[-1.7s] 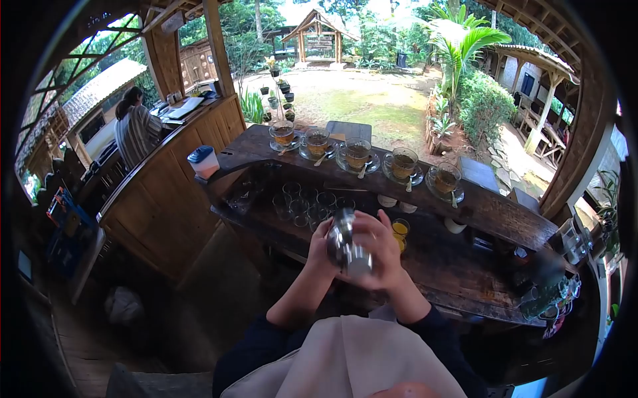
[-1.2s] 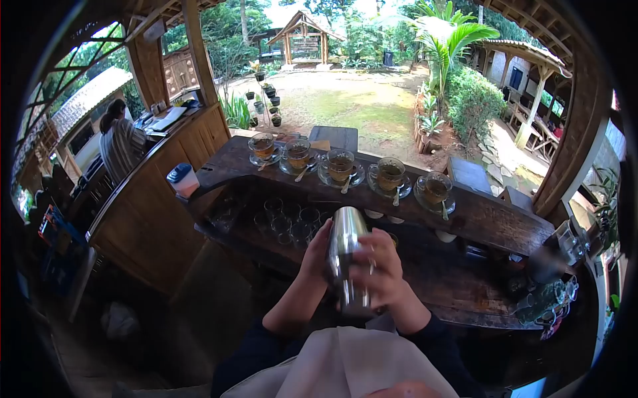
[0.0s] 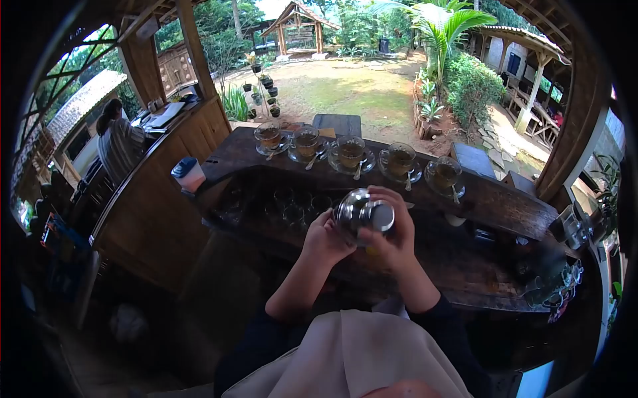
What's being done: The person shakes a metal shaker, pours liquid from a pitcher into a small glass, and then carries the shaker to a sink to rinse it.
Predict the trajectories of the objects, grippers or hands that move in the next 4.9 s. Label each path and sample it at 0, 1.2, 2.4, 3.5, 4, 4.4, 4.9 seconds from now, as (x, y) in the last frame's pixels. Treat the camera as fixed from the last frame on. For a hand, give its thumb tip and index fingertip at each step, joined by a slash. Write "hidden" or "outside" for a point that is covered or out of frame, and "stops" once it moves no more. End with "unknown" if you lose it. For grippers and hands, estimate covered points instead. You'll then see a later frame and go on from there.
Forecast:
stainless steel cocktail shaker: (360, 216) (340, 282) (328, 232) (342, 255) (348, 256) (357, 223) (364, 218)
left hand: (328, 208)/(345, 203) (301, 209)/(348, 205) (298, 202)/(327, 202) (307, 214)/(336, 197) (306, 206)/(348, 195) (323, 194)/(354, 195) (336, 196)/(362, 195)
right hand: (363, 242)/(376, 210) (341, 323)/(333, 325) (328, 280)/(331, 250) (342, 304)/(340, 309) (345, 299)/(336, 300) (358, 274)/(364, 243) (358, 250)/(364, 229)

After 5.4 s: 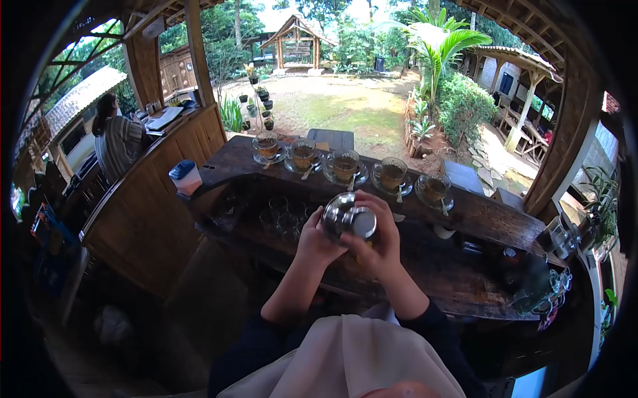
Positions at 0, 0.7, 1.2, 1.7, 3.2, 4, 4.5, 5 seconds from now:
stainless steel cocktail shaker: (347, 219) (428, 298) (525, 289) (576, 274) (468, 215) (395, 185) (375, 146) (363, 146)
left hand: (317, 203)/(341, 198) (415, 232)/(434, 174) (539, 201)/(561, 169) (590, 183)/(605, 157) (466, 131)/(474, 117) (372, 128)/(398, 139) (337, 136)/(359, 139) (349, 148)/(363, 143)
right hand: (345, 247)/(353, 209) (408, 341)/(408, 370) (462, 345)/(469, 370) (520, 324)/(525, 364) (440, 278)/(441, 284) (386, 241)/(387, 208) (369, 182)/(370, 141) (358, 176)/(361, 141)

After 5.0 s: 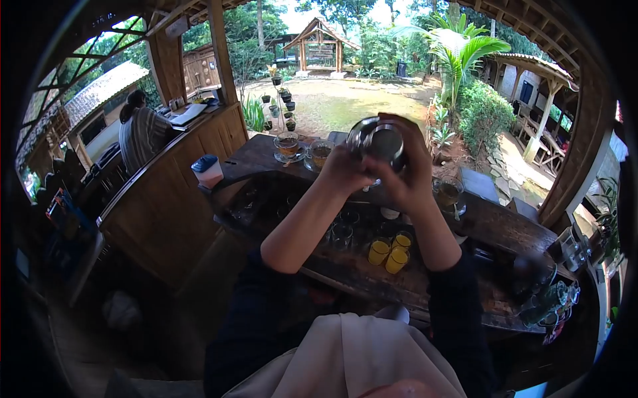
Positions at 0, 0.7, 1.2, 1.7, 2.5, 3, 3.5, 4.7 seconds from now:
stainless steel cocktail shaker: (375, 146) (322, 286) (340, 275) (353, 274) (373, 192) (354, 208) (353, 217) (386, 205)
left hand: (363, 149)/(377, 144) (281, 197)/(335, 171) (310, 205)/(343, 176) (323, 214)/(357, 177) (332, 183)/(355, 185) (322, 204)/(343, 201) (327, 209)/(351, 209) (360, 190)/(381, 189)
right hand: (367, 172)/(372, 141) (314, 338)/(299, 356) (333, 330)/(332, 349) (351, 320)/(347, 345) (362, 223)/(378, 189) (347, 224)/(361, 195) (344, 236)/(360, 207) (377, 228)/(393, 198)

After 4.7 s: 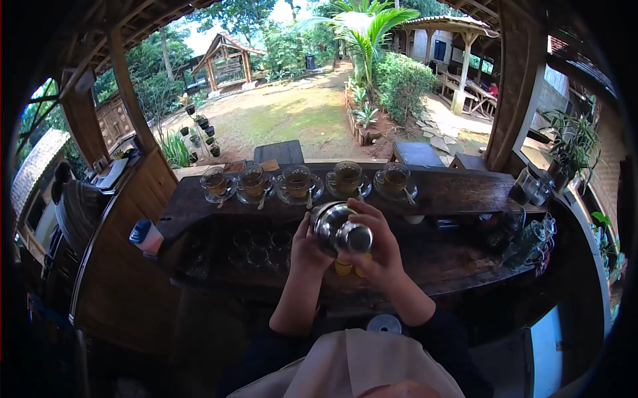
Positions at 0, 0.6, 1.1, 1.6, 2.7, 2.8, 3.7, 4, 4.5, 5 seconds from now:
stainless steel cocktail shaker: (339, 229) (341, 251) (381, 240) (474, 225) (555, 207) (568, 237) (410, 231) (368, 288) (348, 318) (424, 309)
left hand: (305, 216)/(327, 208) (296, 232)/(314, 225) (360, 214)/(384, 211) (432, 213)/(446, 211) (537, 175)/(541, 172) (558, 192)/(557, 179) (380, 211)/(398, 205) (332, 232)/(354, 217) (295, 250)/(329, 237) (369, 234)/(400, 212)
right hand: (340, 264)/(347, 226) (348, 282)/(358, 252) (384, 269)/(395, 242) (492, 246)/(500, 219) (562, 230)/(573, 209) (564, 268)/(582, 259) (431, 279)/(428, 251) (374, 336)/(371, 334) (357, 363)/(354, 374) (430, 349)/(429, 360)

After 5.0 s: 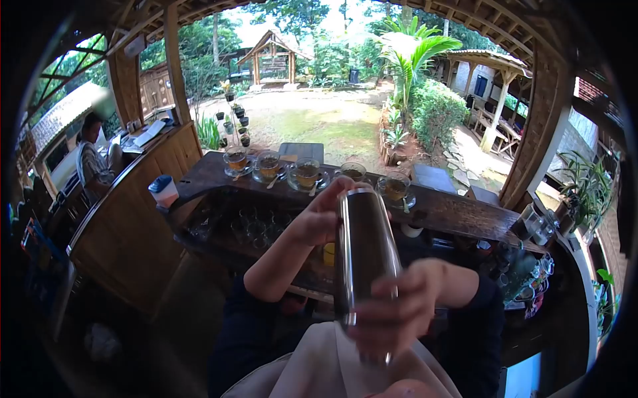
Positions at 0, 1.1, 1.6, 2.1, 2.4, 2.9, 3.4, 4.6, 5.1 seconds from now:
stainless steel cocktail shaker: (367, 269) (565, 210) (574, 209) (575, 194) (573, 250) (541, 244) (482, 250) (347, 189) (435, 189)
left hand: (332, 193)/(361, 182) (555, 174)/(557, 177) (568, 172)/(569, 167) (562, 162)/(560, 161) (578, 197)/(581, 184) (542, 195)/(550, 180) (456, 201)/(473, 178) (331, 176)/(349, 172) (403, 189)/(415, 188)
right hand: (369, 318)/(361, 322) (569, 230)/(578, 221) (574, 229)/(587, 225) (581, 212)/(592, 200) (557, 286)/(575, 283) (533, 239)/(547, 225) (466, 285)/(492, 272) (355, 200)/(354, 173) (455, 201)/(459, 181)

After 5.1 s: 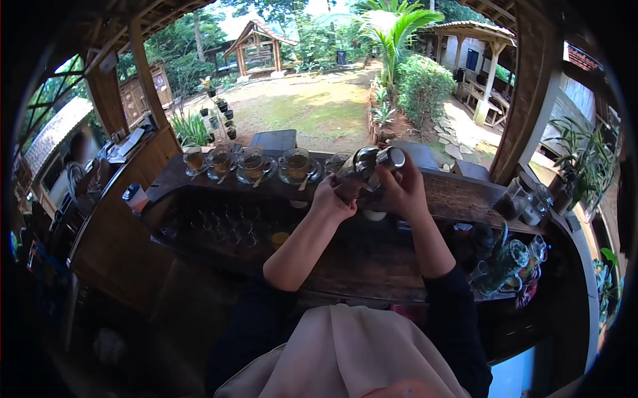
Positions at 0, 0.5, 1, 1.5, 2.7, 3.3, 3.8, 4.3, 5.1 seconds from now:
stainless steel cocktail shaker: (366, 169) (524, 167) (575, 204) (514, 198) (229, 209) (225, 221) (342, 197) (472, 210) (561, 214)
left hand: (337, 171)/(353, 169) (502, 155)/(506, 145) (563, 166)/(567, 158) (507, 144)/(523, 145) (212, 179)/(233, 172) (201, 179)/(223, 163) (329, 155)/(354, 152) (459, 192)/(466, 180) (546, 162)/(545, 155)
right hand: (375, 183)/(383, 157) (534, 192)/(553, 170) (573, 227)/(594, 211) (513, 220)/(531, 204) (220, 247)/(212, 220) (216, 266)/(206, 248) (326, 233)/(333, 212) (468, 233)/(492, 208) (555, 259)/(584, 238)

